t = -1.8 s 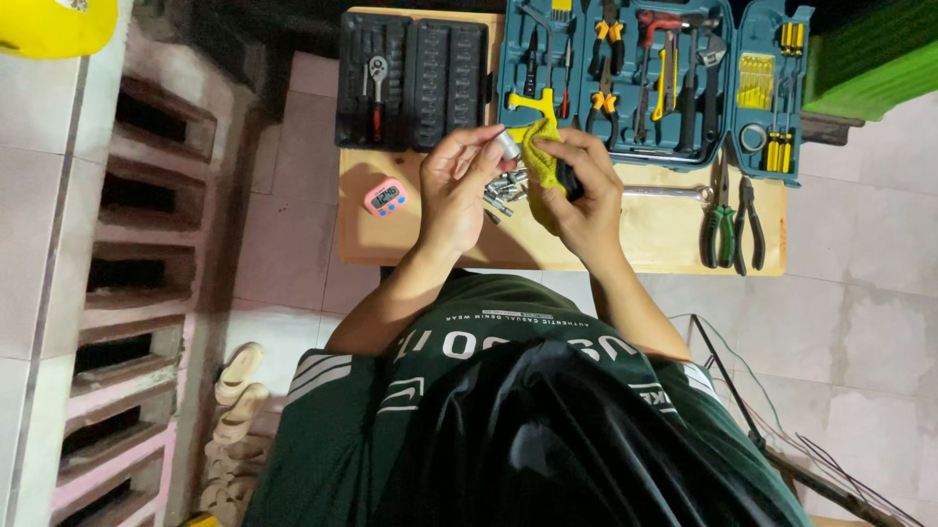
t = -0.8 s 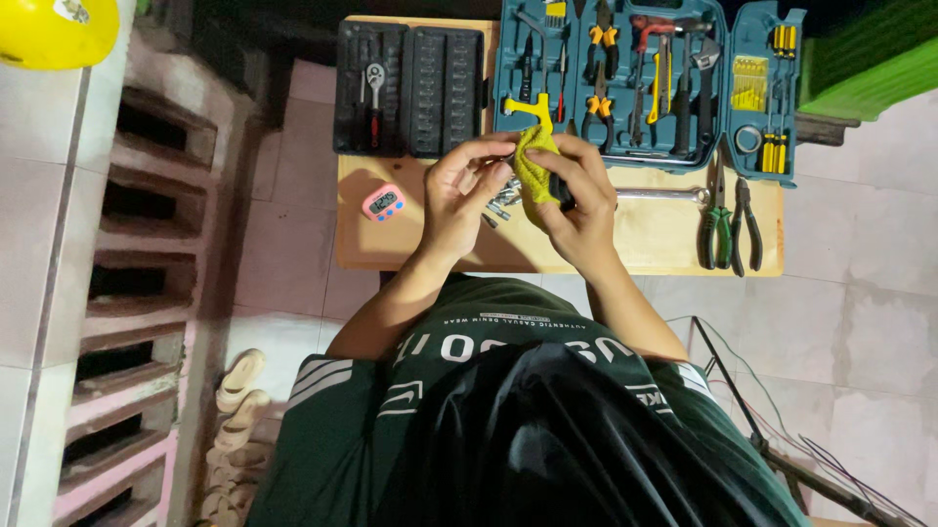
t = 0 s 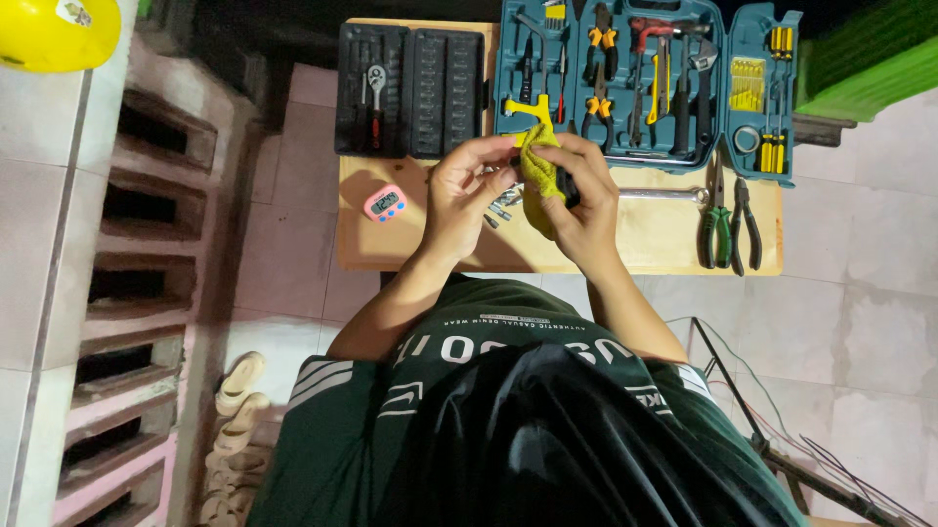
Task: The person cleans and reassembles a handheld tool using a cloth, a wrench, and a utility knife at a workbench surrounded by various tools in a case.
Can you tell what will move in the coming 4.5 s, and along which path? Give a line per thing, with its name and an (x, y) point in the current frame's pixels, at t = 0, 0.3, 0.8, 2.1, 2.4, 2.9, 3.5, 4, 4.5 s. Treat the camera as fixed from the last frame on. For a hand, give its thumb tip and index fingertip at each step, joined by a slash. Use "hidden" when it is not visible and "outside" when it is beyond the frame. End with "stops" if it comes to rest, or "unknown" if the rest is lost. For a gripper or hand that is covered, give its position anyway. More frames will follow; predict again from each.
left hand: (511, 173)/(512, 142) (510, 173)/(510, 149) (513, 171)/(515, 141) (492, 159)/(496, 129) (493, 160)/(495, 135) (503, 167)/(500, 140) (509, 170)/(511, 142) (511, 168)/(513, 135) (508, 173)/(507, 149)

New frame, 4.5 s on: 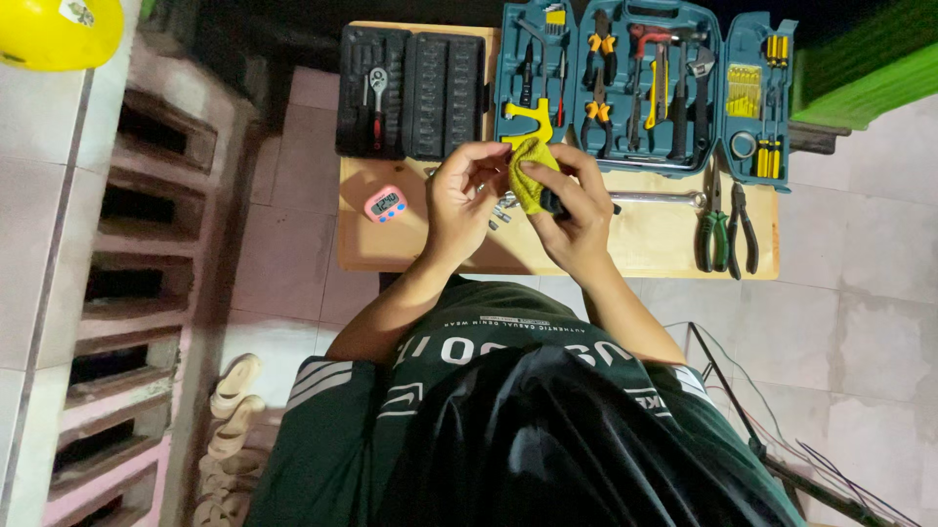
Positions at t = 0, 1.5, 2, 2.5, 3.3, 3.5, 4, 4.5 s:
right hand: (530, 199)/(533, 163) (539, 190)/(540, 152) (541, 193)/(539, 153) (544, 189)/(545, 152) (543, 183)/(545, 149) (533, 180)/(540, 150) stops

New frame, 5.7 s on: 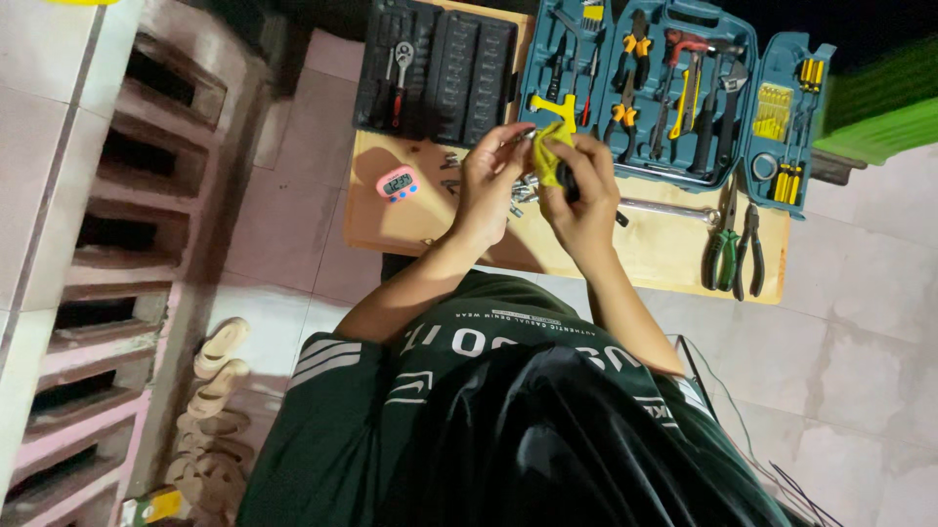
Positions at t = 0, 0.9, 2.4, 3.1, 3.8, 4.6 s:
yellow cleaning cloth: (550, 152) (548, 152) (559, 171) (551, 158) (536, 178) (577, 147)
short chrome socket: (531, 135) (528, 137) (535, 152) (531, 150) (517, 159) (424, 71)
left hand: (530, 145)/(534, 128) (522, 146)/(535, 133) (527, 157)/(537, 127) (534, 167)/(544, 130) (518, 174)/(519, 147) (423, 73)/(423, 64)
right hand: (549, 182)/(554, 146) (545, 175)/(556, 145) (557, 168)/(564, 139) (550, 185)/(552, 150) (536, 182)/(535, 151) (583, 152)/(584, 120)

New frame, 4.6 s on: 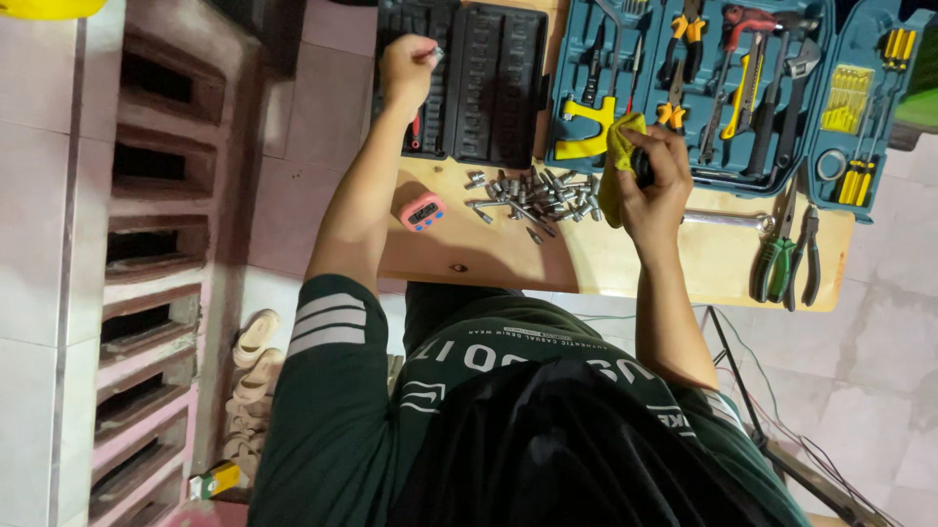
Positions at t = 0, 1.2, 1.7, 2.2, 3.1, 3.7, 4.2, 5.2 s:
yellow cleaning cloth: (619, 165) (616, 165) (626, 166) (659, 178) (668, 191) (615, 158) (607, 192) (574, 224)
short chrome socket: (437, 54) (438, 53) hidden hidden hidden (450, 74) stops
chrome socket extension bar: (533, 220) (533, 220) (533, 220) (533, 220) (533, 220) (573, 183) (596, 189) (570, 176)
left hand: (436, 55)/(435, 45) (428, 61)/(434, 42) (457, 89)/(461, 59) (501, 181)/(509, 172) (511, 187)/(512, 183) (564, 186)/(568, 187) (571, 198)/(580, 203) (576, 182)/(576, 166)
right hand: (624, 170)/(628, 135) (620, 173)/(625, 139) (633, 175)/(639, 142) (665, 182)/(678, 150) (672, 194)/(686, 165) (608, 184)/(616, 152) (609, 163)/(622, 133) (549, 199)/(567, 163)

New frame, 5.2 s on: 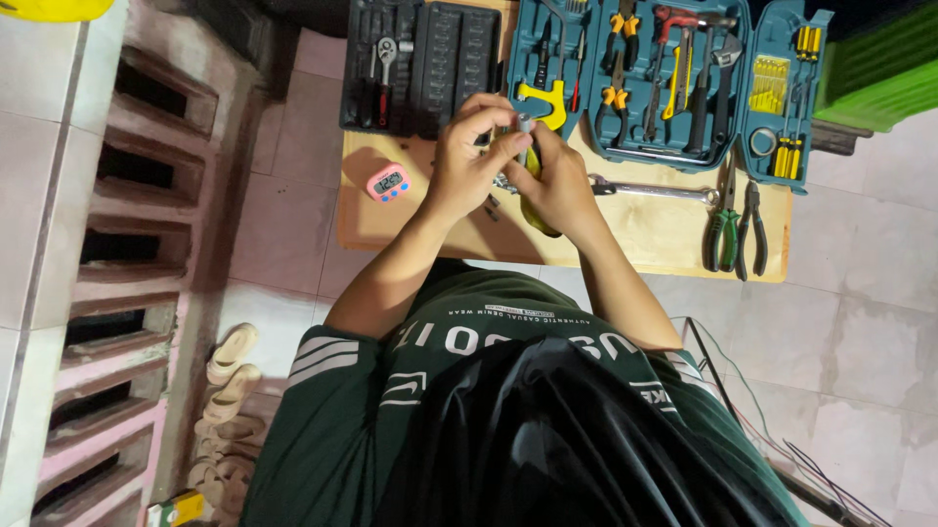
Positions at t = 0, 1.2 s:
chrome socket extension bar: (525, 135) (486, 123)
left hand: (528, 135)/(528, 120) (493, 122)/(498, 111)
right hand: (509, 164)/(524, 128) (543, 152)/(540, 137)

